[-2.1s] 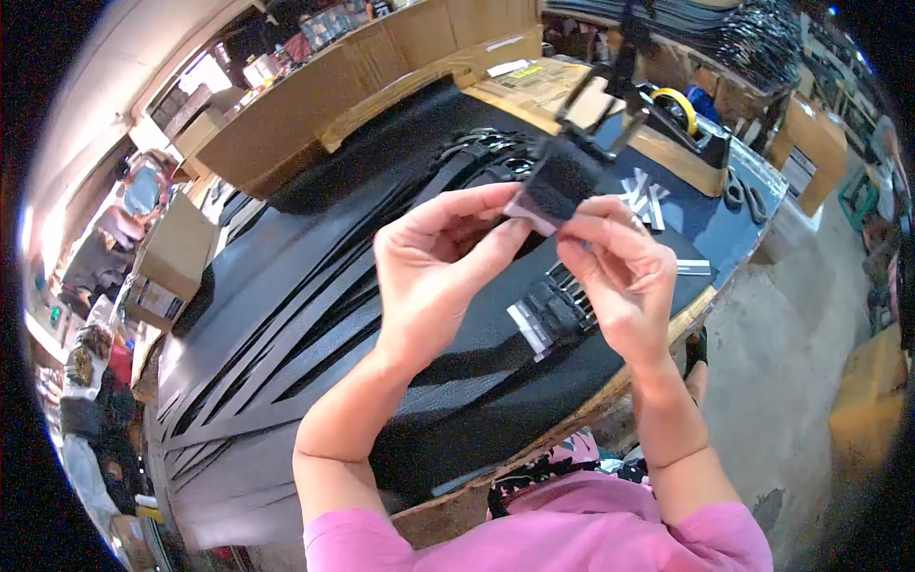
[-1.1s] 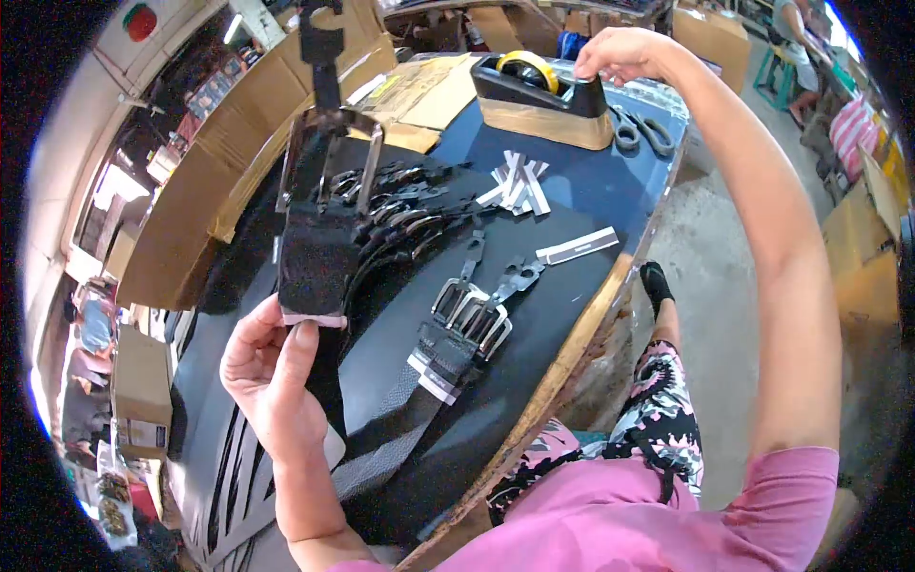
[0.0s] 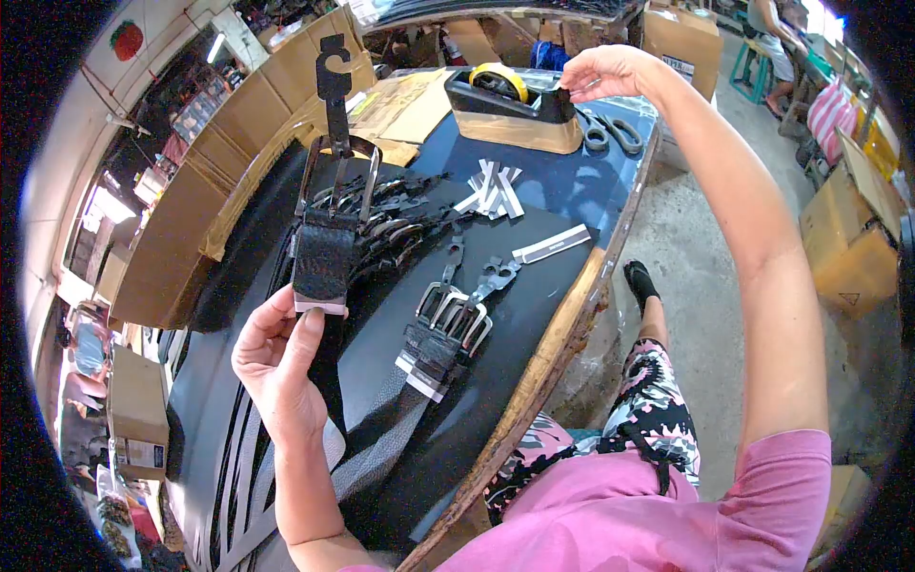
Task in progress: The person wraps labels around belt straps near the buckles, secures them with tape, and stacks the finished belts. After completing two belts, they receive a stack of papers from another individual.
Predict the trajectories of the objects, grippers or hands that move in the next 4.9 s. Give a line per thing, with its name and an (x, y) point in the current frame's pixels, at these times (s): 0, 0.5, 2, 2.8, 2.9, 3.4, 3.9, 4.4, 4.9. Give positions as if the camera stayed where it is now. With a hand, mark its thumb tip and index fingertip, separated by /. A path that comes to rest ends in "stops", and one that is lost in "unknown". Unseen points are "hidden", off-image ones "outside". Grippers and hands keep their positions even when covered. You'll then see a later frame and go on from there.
black leather belt with buckle and hanger tag: (323, 269) (322, 268) (302, 269) (297, 282) stops
piece of clear tape: (555, 87) (561, 89) (566, 100) (315, 332) (299, 327) (297, 324) (292, 322) stops
left hand: (313, 315)/(292, 285) (311, 318)/(291, 284) (293, 317)/(270, 281) (306, 324)/(286, 287) (305, 324)/(285, 289) (308, 328)/(286, 293) stops
right hand: (563, 78)/(564, 81) (568, 89)/(565, 93) (570, 97)/(568, 97) (330, 331)/(348, 306) (313, 326)/(331, 301) (307, 320)/(330, 306) (303, 316)/(322, 303) stops

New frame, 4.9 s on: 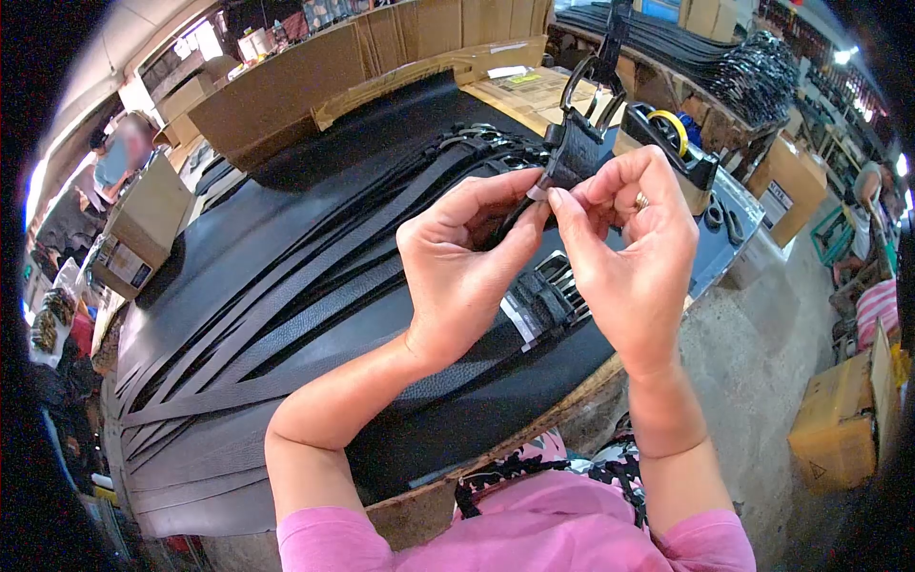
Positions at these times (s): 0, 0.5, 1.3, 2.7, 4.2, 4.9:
black leather belt with buckle and hanger tag: (569, 163) (560, 163) (553, 156) (556, 155) (583, 164) (547, 155)
left hand: (542, 212)/(536, 177) (538, 209)/(532, 175) (530, 202)/(522, 166) (521, 190)/(518, 156) (540, 212)/(538, 175) (500, 164)/(512, 154)
right hand: (565, 194)/(597, 196) (565, 188)/(593, 186) (555, 180)/(588, 168) (576, 184)/(602, 159) (550, 183)/(614, 168) (578, 184)/(594, 160)

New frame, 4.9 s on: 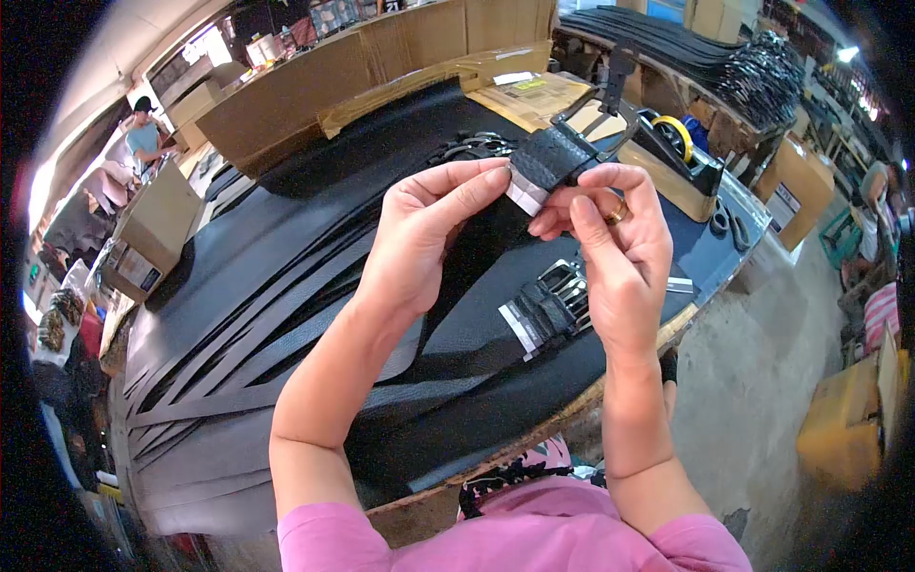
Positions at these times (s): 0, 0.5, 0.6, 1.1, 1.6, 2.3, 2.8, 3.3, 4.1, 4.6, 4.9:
black leather belt with buckle and hanger tag: (542, 169) (543, 169) (543, 169) (558, 168) (577, 203) (561, 216) (192, 294) (308, 307) (467, 316) (499, 301) (501, 307)
left hand: (496, 179)/(509, 168) (494, 177)/(508, 170) (496, 179)/(508, 170) (514, 190)/(517, 176) (544, 233)/(541, 207) (444, 294)/(465, 235) (87, 359)/(85, 350) unknown
right hand: (572, 198)/(589, 174) (555, 197)/(583, 178) (555, 199)/(585, 179) (536, 199)/(586, 180) (600, 180)/(594, 158) (675, 148)/(623, 148) (753, 52)/(747, 70) unknown

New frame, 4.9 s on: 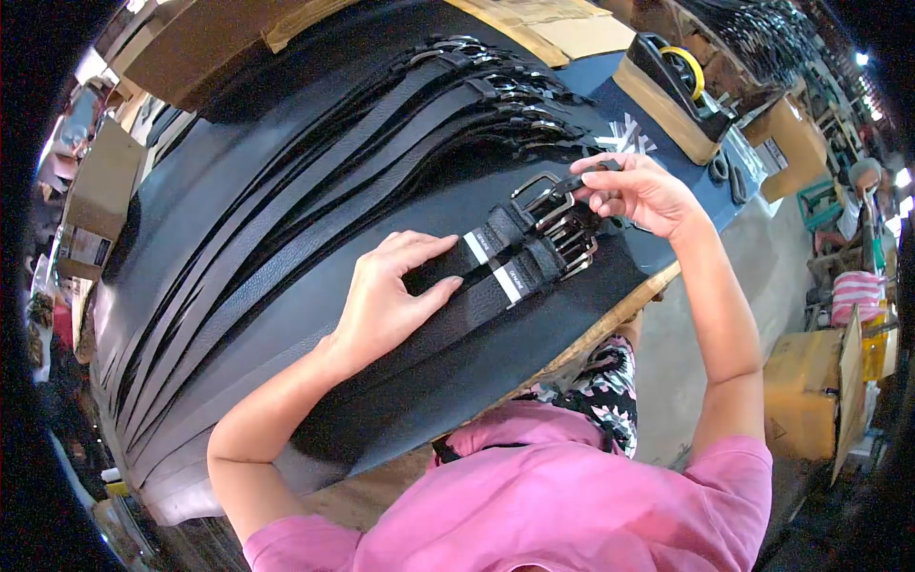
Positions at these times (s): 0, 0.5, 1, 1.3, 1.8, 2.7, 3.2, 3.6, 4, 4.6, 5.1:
black leather belt with buckle and hanger tag: (479, 246) (493, 249) stops
grey and white paper label strip: (668, 230) (668, 230) (668, 230) (671, 225) (676, 221) (654, 186) (662, 182) (694, 194) (686, 201) (639, 239) (643, 249)
grey and white paper label strip: hidden hidden hidden hidden hidden (641, 187) (654, 183) (677, 193) (662, 206) stops
left hand: (453, 286)/(456, 243) (460, 286)/(464, 242) (465, 293)/(470, 243) (447, 299)/(462, 256) (458, 298)/(480, 253) (645, 240)/(636, 238) (651, 231)/(640, 231) (616, 212)/(611, 194) (585, 217)/(579, 196) (663, 228)/(654, 227) (620, 199)/(621, 199)
right hand: (594, 177)/(576, 170) (622, 180)/(615, 176) (696, 219)/(693, 199) (675, 241)/(671, 218) (682, 233)/(681, 213) (711, 217)/(730, 175) (654, 206)/(662, 209) (692, 202)/(693, 210) (694, 207)/(693, 209) (666, 255)/(671, 250) (661, 251)/(665, 242)

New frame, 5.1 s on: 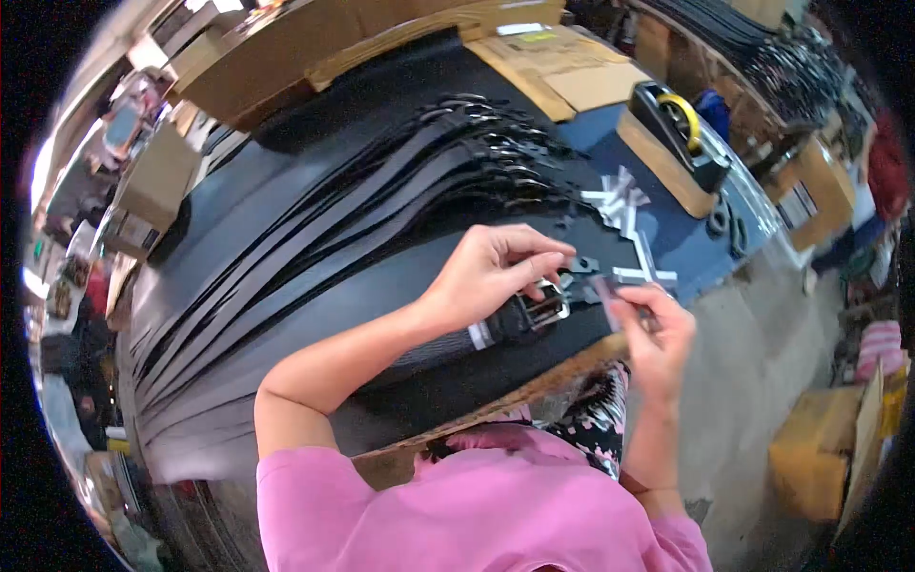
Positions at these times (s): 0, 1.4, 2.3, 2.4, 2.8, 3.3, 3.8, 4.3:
grey and white paper label strip: (606, 302) (629, 266) stops
left hand: (554, 259)/(564, 257) (791, 374)/(804, 301) (632, 195)/(603, 157) (643, 199)/(599, 153) (781, 243)/(763, 246) (807, 290)/(799, 286) (802, 322)/(790, 304) (860, 353)/(824, 308)
right hand: (613, 305)/(617, 297) outside/(781, 557) (676, 401)/(677, 393) (698, 386)/(704, 375) (782, 490)/(788, 489) (652, 413)/(676, 403) (613, 415)/(640, 401) (620, 411)/(638, 400)

